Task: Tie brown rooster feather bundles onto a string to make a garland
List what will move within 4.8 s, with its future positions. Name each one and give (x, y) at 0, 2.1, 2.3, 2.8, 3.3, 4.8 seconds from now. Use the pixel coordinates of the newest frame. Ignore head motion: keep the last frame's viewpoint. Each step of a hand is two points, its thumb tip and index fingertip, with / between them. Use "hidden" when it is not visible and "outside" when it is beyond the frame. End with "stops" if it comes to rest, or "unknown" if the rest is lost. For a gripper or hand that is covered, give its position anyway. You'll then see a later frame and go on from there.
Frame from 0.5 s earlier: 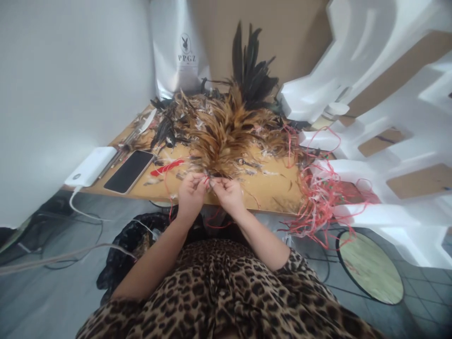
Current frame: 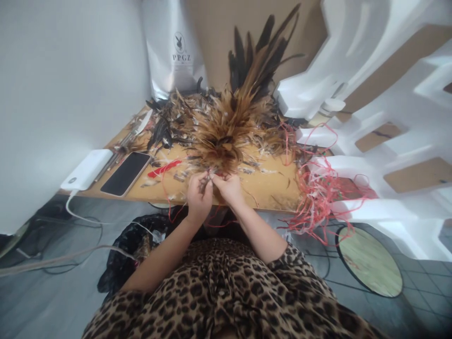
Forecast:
brown and black feather garland: (227, 121) (193, 118) (194, 118) (189, 117) (200, 122) (199, 120)
red plastic string: (211, 181) (226, 197) stops
small brown feather bundle: hidden (269, 136) (270, 134) (271, 134) (218, 159) (210, 157)
left hand: (211, 181)/(208, 175) (201, 170)/(200, 175) (201, 170)/(200, 175) (199, 171)/(198, 173) (208, 170)/(206, 174) (206, 172)/(204, 178)
right hand: (208, 175)/(210, 175) (263, 145)/(263, 149) (265, 139)/(272, 138) (266, 143)/(271, 138) (222, 162)/(224, 156) (207, 163)/(210, 160)

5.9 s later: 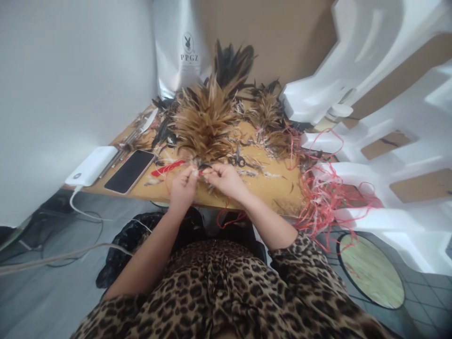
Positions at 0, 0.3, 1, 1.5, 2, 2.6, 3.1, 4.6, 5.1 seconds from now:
brown and black feather garland: (231, 142) (237, 146) (224, 154) (199, 101) (217, 116) (218, 121) (221, 126) (247, 125) (224, 125)
red plastic string: (206, 173) (238, 203) (254, 189) (221, 179) (269, 190) (271, 191) (269, 191) (273, 190) (269, 190)
right hand: (203, 176)/(203, 179) (207, 170)/(210, 173) (236, 144)/(239, 144) (254, 180)/(252, 178) (207, 177)/(204, 179) (210, 190)/(208, 197) (207, 184)/(208, 191) (213, 182)/(213, 186) (219, 177)/(227, 182)

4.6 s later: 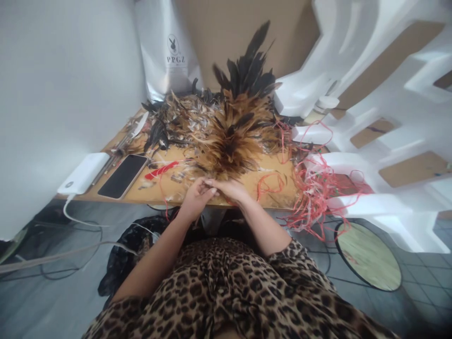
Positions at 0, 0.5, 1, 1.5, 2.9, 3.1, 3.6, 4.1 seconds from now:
brown and black feather garland: (234, 122) (211, 123) (184, 120) (184, 122) (188, 123) (188, 124) (186, 118) (216, 133)
red plastic string: (265, 184) (261, 185) (225, 182) (237, 187) (263, 180) (263, 180) (262, 180) (259, 181)
small brown feather bundle: hidden hidden (272, 138) (272, 139) (195, 154) (195, 154) hidden hidden
left hand: (217, 189)/(212, 183) (208, 181)/(206, 181) (195, 174)/(192, 178) (195, 172)/(190, 176) (196, 173)/(195, 176) (198, 174)/(196, 177) (195, 175)/(195, 180) (197, 180)/(202, 178)
right hand: (205, 181)/(206, 184) (211, 175)/(220, 180) (233, 181)/(234, 186) (270, 148)/(274, 154) (196, 167)/(200, 168) (195, 167)/(200, 170) (201, 180)/(202, 186) (199, 184)/(201, 190)

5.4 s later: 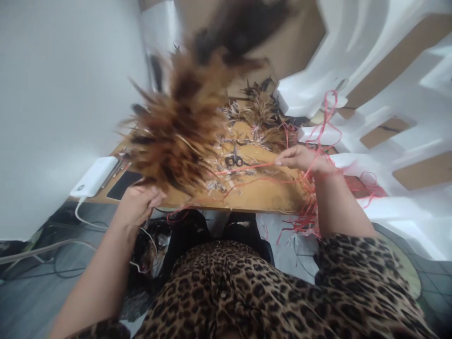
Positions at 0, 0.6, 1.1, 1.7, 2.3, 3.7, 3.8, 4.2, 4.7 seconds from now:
brown and black feather garland: (185, 113) (206, 107) (203, 123) (202, 126) (226, 123) (200, 121) (197, 121) (186, 128) (185, 126)
red plastic string: (244, 169) (209, 175) (203, 180) (197, 182) (211, 228) (234, 207) (234, 202) (226, 196) (224, 195)
left hand: (161, 188)/(153, 193) (201, 176)/(196, 180) (201, 181)/(195, 184) (194, 181)/(191, 180) (205, 188)/(205, 176) (205, 178)/(204, 186) (203, 176)/(201, 183) (198, 174)/(196, 179) (199, 174)/(196, 179)
right hand: (275, 165)/(276, 165) (219, 178)/(215, 169) (203, 179)/(205, 183) (195, 181)/(198, 184) (204, 174)/(206, 174) (206, 177)/(207, 186) (211, 177)/(214, 184) (271, 139)/(268, 138) (271, 143)/(270, 142)

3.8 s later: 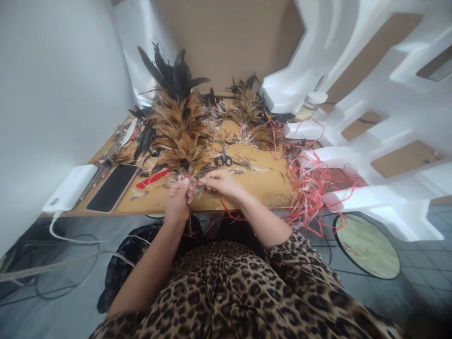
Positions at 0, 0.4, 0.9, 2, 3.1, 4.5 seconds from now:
brown and black feather garland: (179, 122) (169, 130) (168, 128) (178, 130) (183, 130) (193, 126)
red plastic string: (224, 203) (216, 198) (214, 197) (221, 205) (222, 206) (183, 185)
small brown feather bundle: hidden (259, 133) (258, 135) (188, 162) (190, 163) hidden
left hand: (191, 180)/(190, 187) (185, 177)/(184, 183) (186, 178)/(184, 182) (179, 174)/(185, 180) (192, 181)/(191, 183) (184, 183)/(185, 184)
right hand: (199, 180)/(203, 187) (259, 137)/(255, 136) (259, 140)/(258, 139) (192, 174)/(193, 173) (189, 173)/(195, 176) (183, 191)/(186, 199)

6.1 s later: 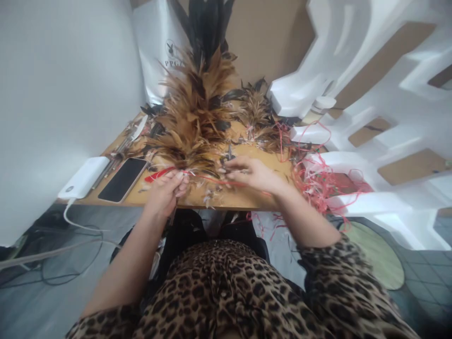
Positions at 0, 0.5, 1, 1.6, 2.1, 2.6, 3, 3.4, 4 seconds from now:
brown and black feather garland: (194, 104) (195, 116) (202, 127) (211, 119) (218, 114) (208, 119) (188, 118) (190, 120) (189, 126)
red plastic string: (208, 178) (190, 182) (190, 188) (197, 184) (203, 181) (200, 179) (225, 192) (220, 192) (219, 193)
small brown feather bundle: hidden hidden hidden hidden hidden hidden (268, 140) (266, 137) (247, 133)
left hand: (186, 175)/(183, 180) (189, 182)/(189, 188) (188, 188)/(190, 193) (200, 188)/(198, 174) (200, 180)/(204, 187) (197, 181)/(198, 183) (195, 177)/(193, 183) stops
right hand: (230, 176)/(225, 169) (193, 182)/(191, 180) (193, 190)/(193, 197) (196, 180)/(201, 185) (202, 185)/(203, 187) (204, 183)/(205, 186) (251, 159)/(250, 163) (265, 146)/(262, 144) (243, 154)/(240, 149)

